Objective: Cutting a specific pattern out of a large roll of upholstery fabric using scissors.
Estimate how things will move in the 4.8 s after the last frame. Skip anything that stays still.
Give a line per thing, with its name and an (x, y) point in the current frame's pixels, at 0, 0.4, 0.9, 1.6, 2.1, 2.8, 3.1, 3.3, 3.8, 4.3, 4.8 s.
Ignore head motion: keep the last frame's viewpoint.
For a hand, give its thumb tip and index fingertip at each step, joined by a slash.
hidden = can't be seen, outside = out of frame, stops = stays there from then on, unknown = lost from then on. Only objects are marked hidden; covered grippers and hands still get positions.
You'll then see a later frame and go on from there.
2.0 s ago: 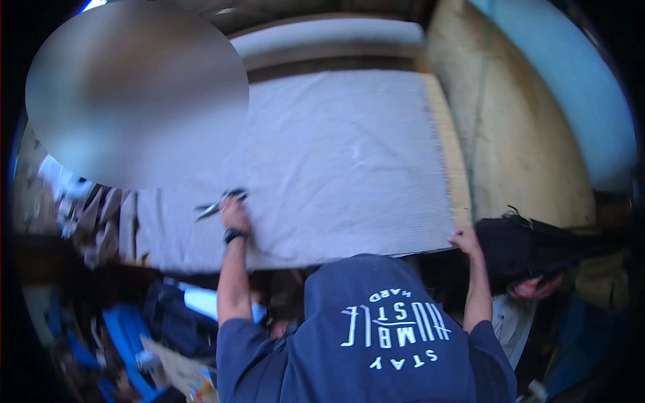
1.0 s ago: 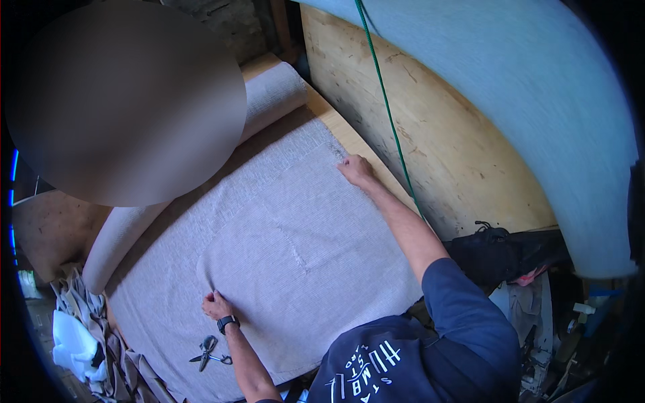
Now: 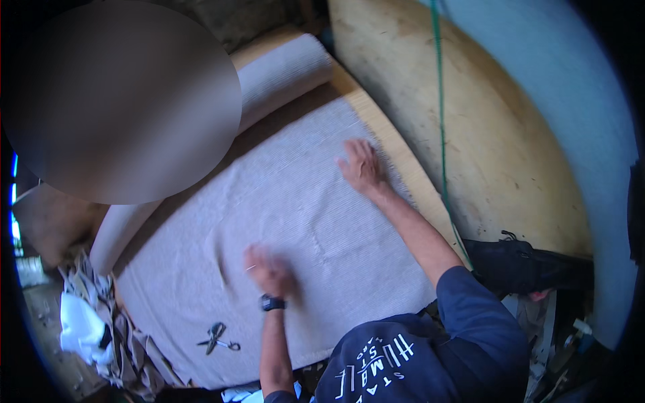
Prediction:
left hand: (277, 258)/(266, 247) (337, 241)/(318, 220) (342, 278)/(331, 257) (265, 331)/(250, 335) (260, 329)/(255, 332) (347, 320)/(342, 311) (330, 262)/(317, 246) (314, 228)/(298, 211) (296, 205)/(278, 191) (232, 248)/(214, 242) (251, 284)/(234, 278)
right hand: (337, 164)/(342, 147) (330, 165)/(338, 140) (374, 286)/(380, 263) (441, 272)/(445, 272) (440, 271)/(442, 271) (384, 306)/(381, 290) (343, 268)/(335, 245) (323, 234)/(317, 208) (345, 141)/(348, 120) (339, 146)/(340, 124) (354, 146)/(356, 125)

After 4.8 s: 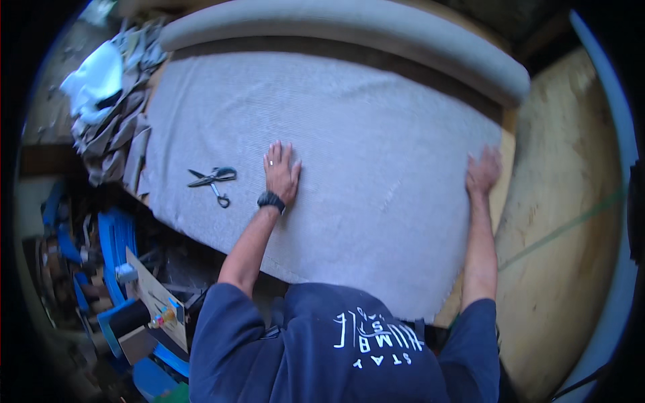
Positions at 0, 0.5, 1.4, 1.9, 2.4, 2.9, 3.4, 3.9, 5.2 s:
metal scissors with black handles: (211, 179) (211, 179) (211, 179) (211, 179) (211, 179) (219, 171) (272, 186) (419, 297) (447, 324)
left hand: (296, 164)/(286, 147) (281, 233)/(270, 214) (262, 224)/(249, 213) (265, 237)/(252, 226) unknown
right hand: (471, 156)/(486, 145) (366, 273)/(381, 255) (429, 276)/(441, 273) (456, 156)/(469, 145) (303, 182)/(304, 171) (237, 180)/(230, 166) (287, 189)/(291, 186) (427, 316)/(442, 312) (461, 343)/(479, 336)

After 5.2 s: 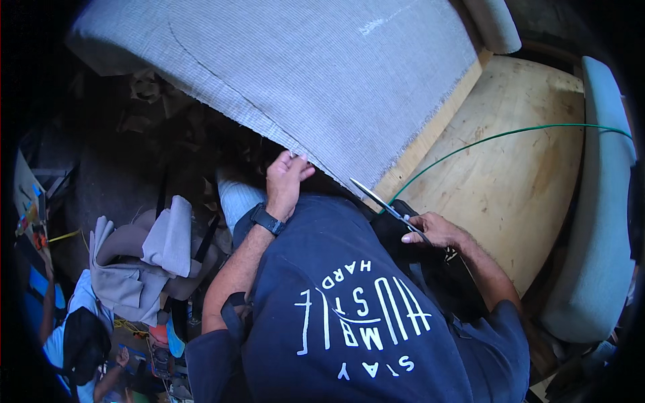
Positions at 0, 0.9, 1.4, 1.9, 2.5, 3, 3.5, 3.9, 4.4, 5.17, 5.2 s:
metal scissors with black handles: (389, 210) (381, 213) (387, 214) (387, 214) (389, 214) (380, 206) (369, 203) (365, 200) (355, 192) (335, 177) (334, 176)
narrow grey fabric strip: hidden hidden hidden hidden hidden hidden hidden (336, 186) (329, 181) (308, 167) (308, 167)
left hand: (303, 155)/(308, 153) (351, 189)/(353, 194) unknown
right hand: (403, 240)/(418, 239) (394, 240)/(403, 235) (398, 238)/(408, 240) (398, 239)/(406, 238) (401, 242)/(413, 241) (392, 235)/(403, 232) (379, 231)/(389, 220) (375, 226)/(387, 220) (366, 220)/(379, 215) (347, 209)/(357, 206) (346, 208)/(356, 206)

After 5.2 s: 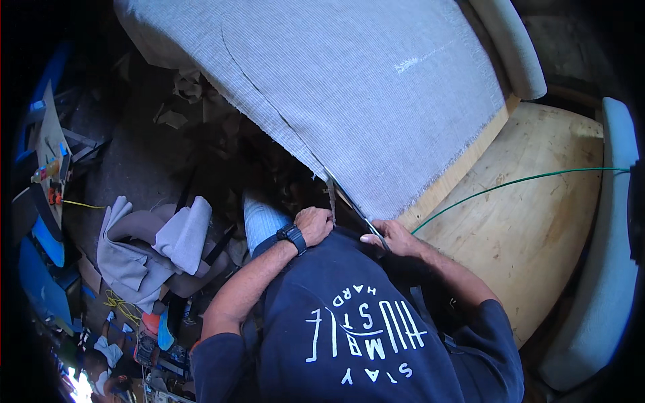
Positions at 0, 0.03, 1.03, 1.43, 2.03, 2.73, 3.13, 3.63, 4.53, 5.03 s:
metal scissors with black handles: (355, 207) (354, 205) (338, 181) (325, 164) (311, 145) (292, 123) (283, 112) (271, 99) (245, 72) (229, 57)
narrow grey fabric strip: (331, 193) (331, 194) (310, 172) (302, 160) (289, 141) (280, 132) (270, 132) (252, 130) (206, 115) (180, 98)
left hand: (330, 222)/(329, 221) (329, 222)/(328, 221) (318, 218)/(316, 217) (312, 216)/(308, 215) (294, 174)/(291, 173) (278, 141)/(273, 154) (268, 147)/(262, 156) (245, 154)/(238, 162) (175, 151)/(171, 154) (136, 139)/(131, 144)
right hand: (362, 239)/(373, 238) (361, 238)/(371, 238) (340, 210)/(354, 212) (327, 193)/(343, 196) (317, 178)/(333, 187) (297, 152)/(317, 165) (284, 139)/(308, 153) (267, 121)/(290, 137) (239, 96)/(260, 115) (217, 85)/(230, 106)

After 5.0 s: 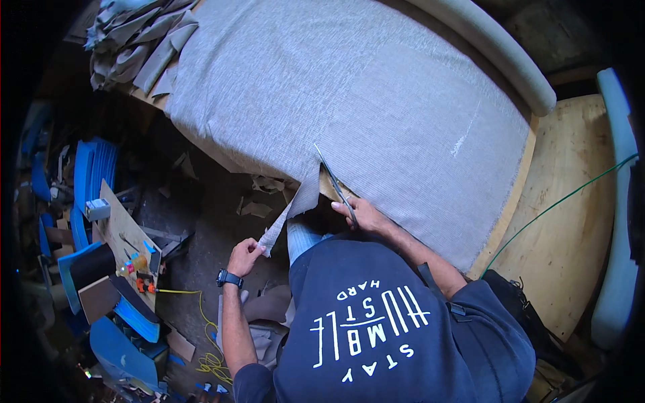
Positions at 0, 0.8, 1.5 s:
metal scissors with black handles: (334, 179) (330, 176) (342, 166)
narrow grey fabric strip: (290, 210) (293, 181) hidden
left hand: (262, 249)/(257, 252) (243, 137)/(243, 133) (264, 90)/(260, 74)
right hand: (335, 205)/(348, 218) (322, 200)/(329, 215) (326, 186)/(327, 202)

